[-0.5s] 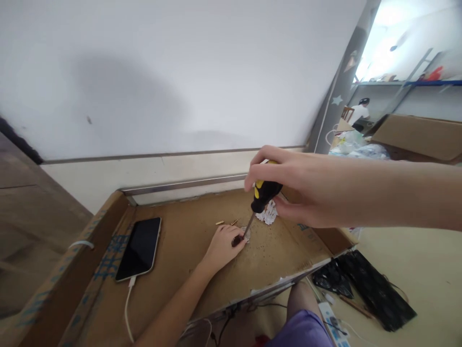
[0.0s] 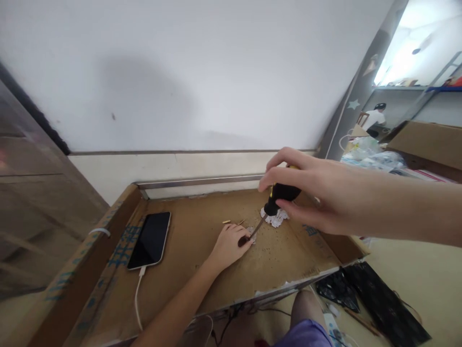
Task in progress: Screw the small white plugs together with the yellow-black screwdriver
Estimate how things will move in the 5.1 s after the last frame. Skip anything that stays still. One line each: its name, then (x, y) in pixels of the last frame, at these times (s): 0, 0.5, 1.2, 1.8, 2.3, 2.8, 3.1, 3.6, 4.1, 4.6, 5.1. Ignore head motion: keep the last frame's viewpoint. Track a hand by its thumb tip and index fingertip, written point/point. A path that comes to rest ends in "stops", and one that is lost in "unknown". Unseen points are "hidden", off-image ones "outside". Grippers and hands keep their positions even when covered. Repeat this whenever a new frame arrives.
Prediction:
yellow-black screwdriver: (274, 203) (280, 207) (285, 200) (279, 204) (278, 205) (278, 204) (277, 204) (276, 205) (277, 207) (276, 210) (262, 197)
left hand: (251, 241)/(249, 242) (251, 241)/(250, 241) (251, 240)/(251, 241) (253, 239)/(250, 241) (255, 240)/(250, 241) (254, 238)/(253, 240) (255, 239)/(251, 240) (254, 239)/(253, 240) (251, 235)/(250, 237) (250, 235)/(250, 235) (250, 231)/(250, 235)
right hand: (285, 205)/(266, 196) (287, 206)/(265, 180) (290, 197)/(277, 184) (281, 199)/(268, 188) (279, 200)/(268, 188) (279, 199)/(267, 186) (278, 199)/(266, 185) (277, 200)/(265, 187) (276, 202)/(277, 188) (270, 205)/(281, 195) (255, 191)/(252, 176)

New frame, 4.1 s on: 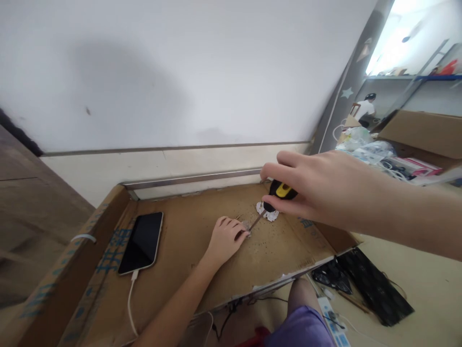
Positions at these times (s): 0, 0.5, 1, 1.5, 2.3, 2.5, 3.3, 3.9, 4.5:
yellow-black screwdriver: (271, 202) (270, 206) (255, 193) (255, 194) (262, 198) (265, 197) (267, 195) (270, 192) (271, 189)
small white round plug: (246, 232) (245, 229) (245, 226) (246, 224) (244, 226) (243, 225) (244, 226) (244, 222) (233, 221)
left hand: (247, 231)/(246, 233) (246, 231)/(246, 231) (246, 227)/(246, 230) (247, 224)/(247, 229) (243, 225)/(244, 226) (242, 224)/(243, 226) (244, 228)/(245, 225) (243, 222)/(244, 224) (238, 216)/(238, 218)
right hand: (270, 198)/(270, 183) (264, 201)/(275, 190) (248, 187)/(244, 171) (244, 191)/(246, 174) (257, 188)/(255, 176) (260, 186)/(260, 174) (262, 186)/(266, 175) (267, 185)/(272, 175) (269, 178)/(272, 168)

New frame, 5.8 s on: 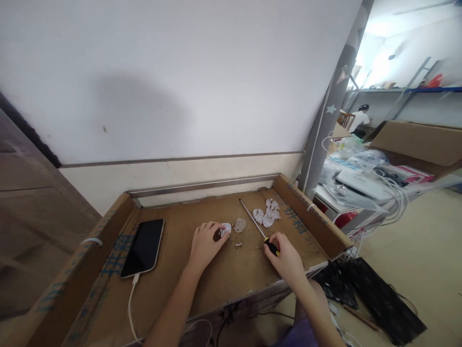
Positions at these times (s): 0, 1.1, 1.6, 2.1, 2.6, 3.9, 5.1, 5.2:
yellow-black screwdriver: (263, 235) (262, 239) (262, 240) (262, 238) (262, 239) (263, 239) (285, 205) (286, 204)
translucent round plug cover: (240, 226) (240, 226) (240, 225) (245, 231) (246, 231) (244, 234) stops
left hand: (227, 231)/(225, 230) (237, 242)/(238, 243) (236, 226)/(238, 227) (241, 235)/(242, 236) (242, 235)/(245, 237) (243, 241)/(246, 242) (244, 243)/(248, 234) (244, 243)/(248, 234)
right hand: (265, 243)/(269, 243) (263, 245)/(268, 244) (266, 246)/(268, 246) (266, 245)/(268, 246) (266, 245)/(268, 246) (265, 245)/(268, 245) (288, 174)/(297, 187) (287, 174)/(296, 187)

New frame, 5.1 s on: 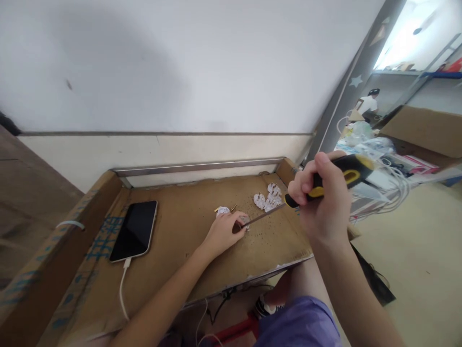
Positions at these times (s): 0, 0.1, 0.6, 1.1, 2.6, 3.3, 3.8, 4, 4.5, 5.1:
yellow-black screwdriver: (307, 193) (308, 191) (299, 188) (280, 181) (272, 186) (268, 186) (264, 175) (269, 179) (266, 186) (268, 190)
left hand: (243, 228)/(248, 219) (243, 229)/(248, 220) (243, 229)/(248, 221) (243, 228)/(248, 222) (244, 228)/(245, 226) stops
right hand: (320, 151)/(323, 170) (318, 151)/(321, 170) (325, 144)/(313, 162) (284, 145)/(293, 130) (261, 174)/(269, 160) (251, 170)/(274, 161) (249, 161)/(269, 150) (261, 179)/(264, 163) (242, 171)/(250, 175) (245, 154)/(264, 174)

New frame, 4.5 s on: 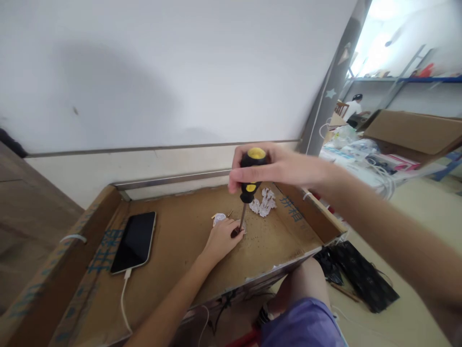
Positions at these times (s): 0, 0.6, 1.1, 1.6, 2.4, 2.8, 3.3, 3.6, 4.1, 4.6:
yellow-black screwdriver: (248, 189) (251, 191) (280, 186) (277, 188) (258, 177) (270, 180) (263, 180) (264, 186) (259, 185) (254, 185)
right hand: (227, 178)/(235, 181) (230, 164)/(247, 179) (278, 144)/(286, 167) (275, 145)/(280, 166) (261, 139)/(262, 146) (264, 162)/(266, 153) (253, 161)/(265, 152) (260, 173)/(265, 162) (259, 174)/(256, 160) (255, 175)/(251, 159)

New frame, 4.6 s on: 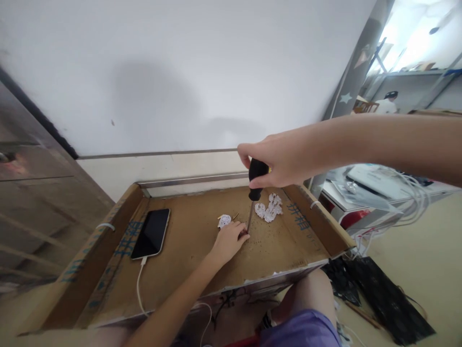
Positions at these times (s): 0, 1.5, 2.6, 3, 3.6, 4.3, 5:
yellow-black screwdriver: (256, 191) (262, 201) (276, 238) (274, 232) stops
translucent round plug cover: hidden hidden (247, 228) (224, 207) (235, 207) (233, 208) (226, 213)
left hand: (248, 235)/(245, 237) (248, 235)/(246, 236) (249, 236)/(248, 236) (226, 214)/(227, 213) (214, 219)/(219, 218) (219, 213)/(221, 212) (219, 213)/(222, 208)
right hand: (252, 184)/(252, 168) (264, 201)/(259, 193) (283, 257)/(279, 247) (243, 218)/(242, 212) (235, 206)/(235, 203) (233, 207)/(232, 205) (228, 212)/(226, 210)

